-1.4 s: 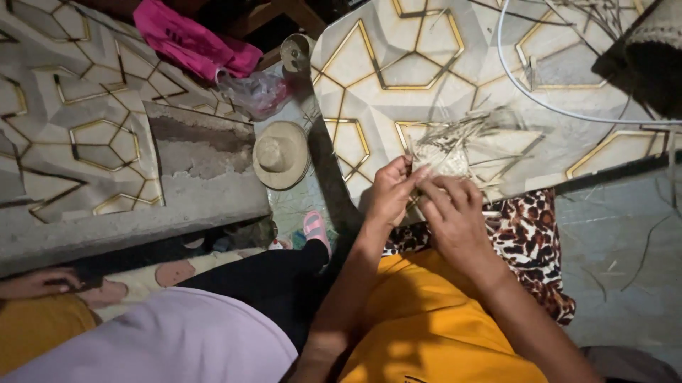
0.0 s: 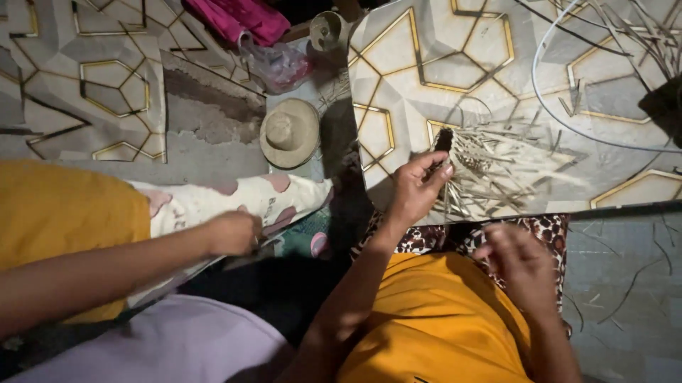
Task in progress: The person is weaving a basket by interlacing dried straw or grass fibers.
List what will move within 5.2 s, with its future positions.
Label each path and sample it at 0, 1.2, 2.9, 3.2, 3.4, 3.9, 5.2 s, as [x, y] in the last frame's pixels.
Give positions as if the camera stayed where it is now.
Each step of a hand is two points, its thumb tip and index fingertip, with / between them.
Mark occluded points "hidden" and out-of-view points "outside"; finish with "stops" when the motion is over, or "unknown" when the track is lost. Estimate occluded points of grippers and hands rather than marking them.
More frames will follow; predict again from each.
small unfinished woven straw basket: [469, 165] [490, 212] [484, 209] [488, 212] [490, 217] [491, 236] [489, 238]
left hand: [450, 169]/[449, 154] [486, 203]/[493, 197] [469, 203]/[474, 208] [484, 211]/[488, 211] [484, 216]/[489, 212] [482, 216]/[480, 209] [490, 233]/[493, 217]
right hand: [497, 233]/[485, 228] [520, 203]/[521, 197] unknown

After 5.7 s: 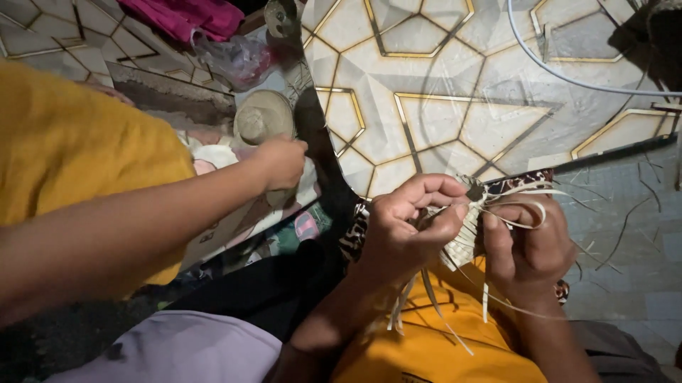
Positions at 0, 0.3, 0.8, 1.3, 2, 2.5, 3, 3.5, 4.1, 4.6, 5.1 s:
small unfinished woven straw basket: [464, 220] [466, 222] [473, 225] [468, 232] [471, 233] [471, 227] [476, 220] [474, 222] [471, 217] [463, 214] [467, 204]
left hand: [464, 210]/[466, 195] [466, 211]/[467, 197] [472, 214]/[476, 199] [468, 211]/[474, 197] [471, 215]/[474, 211] [473, 217]/[475, 216] [470, 218]/[471, 208] [469, 218]/[469, 209] [466, 217]/[468, 209] [460, 212]/[463, 207] [456, 198]/[458, 184]
right hand: [498, 213]/[497, 215] [500, 216]/[501, 218] [505, 219]/[504, 220] [496, 218]/[495, 219] [491, 219]/[494, 225] [499, 217]/[502, 217] [506, 211]/[499, 212] [504, 210]/[497, 216] [501, 208]/[495, 216] [488, 207]/[482, 208] [459, 218]/[481, 208]

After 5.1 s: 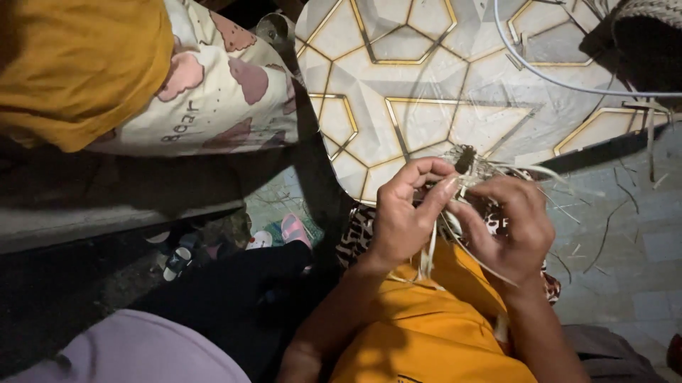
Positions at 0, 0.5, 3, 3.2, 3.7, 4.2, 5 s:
small unfinished woven straw basket: [461, 186] [452, 160] [442, 143] [441, 145] [439, 146] [437, 150] [438, 144]
left hand: [451, 180]/[452, 168] [430, 163]/[432, 154] [413, 148]/[411, 143] [414, 145]/[407, 144] [411, 149]/[408, 147] [412, 150]/[407, 149] [416, 145]/[412, 141]
right hand: [455, 202]/[475, 190] [437, 191]/[438, 191] [418, 177]/[423, 171] [426, 180]/[422, 172] [424, 185]/[419, 178] [419, 194]/[414, 190] [419, 203]/[410, 188]

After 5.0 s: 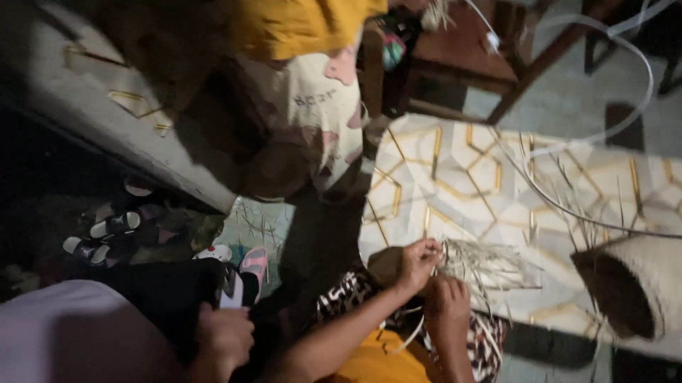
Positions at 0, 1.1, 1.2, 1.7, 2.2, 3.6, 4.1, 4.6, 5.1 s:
small unfinished woven straw basket: [465, 263] [477, 258] [478, 260] [478, 246] [460, 242] [456, 257] [468, 264] [464, 269] [462, 248]
left hand: [441, 255]/[440, 250] [457, 252]/[455, 242] [455, 248]/[454, 239] [458, 237]/[459, 232] [456, 251]/[455, 237] [448, 262]/[454, 247] [458, 266]/[468, 259] [461, 266]/[464, 256] [449, 239]/[452, 230]
right hand: [432, 297]/[434, 281] [452, 311]/[445, 306] [457, 311]/[449, 308] [476, 274]/[465, 278] [451, 257]/[451, 257] [468, 269]/[475, 260] [474, 274]/[471, 279] [466, 273]/[476, 281] [490, 292]/[500, 281]

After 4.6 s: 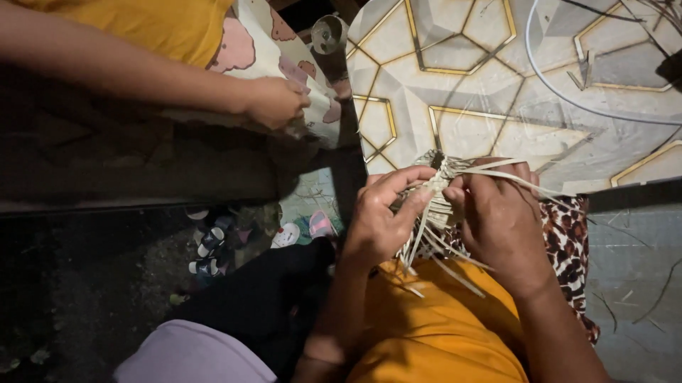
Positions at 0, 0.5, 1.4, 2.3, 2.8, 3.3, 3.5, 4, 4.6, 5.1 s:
small unfinished woven straw basket: [439, 189] [421, 170] [452, 167] [438, 163] [452, 186] [450, 215] [455, 221] [443, 212] [438, 216] [445, 205]
left hand: [427, 193]/[433, 175] [402, 165]/[406, 150] [435, 177]/[444, 161] [429, 179]/[432, 164] [438, 182]/[441, 174] [451, 204]/[454, 199] [454, 208]/[454, 203] [440, 202]/[441, 199] [435, 202]/[438, 204] [431, 197]/[434, 182]
right hand: [447, 191]/[466, 193] [473, 209]/[484, 189] [484, 195]/[472, 178] [442, 200]/[440, 195] [487, 206]/[476, 200] [468, 170]/[471, 168] [476, 163]/[479, 160] [451, 190]/[446, 195] [442, 195]/[438, 190] [493, 168]/[481, 170]

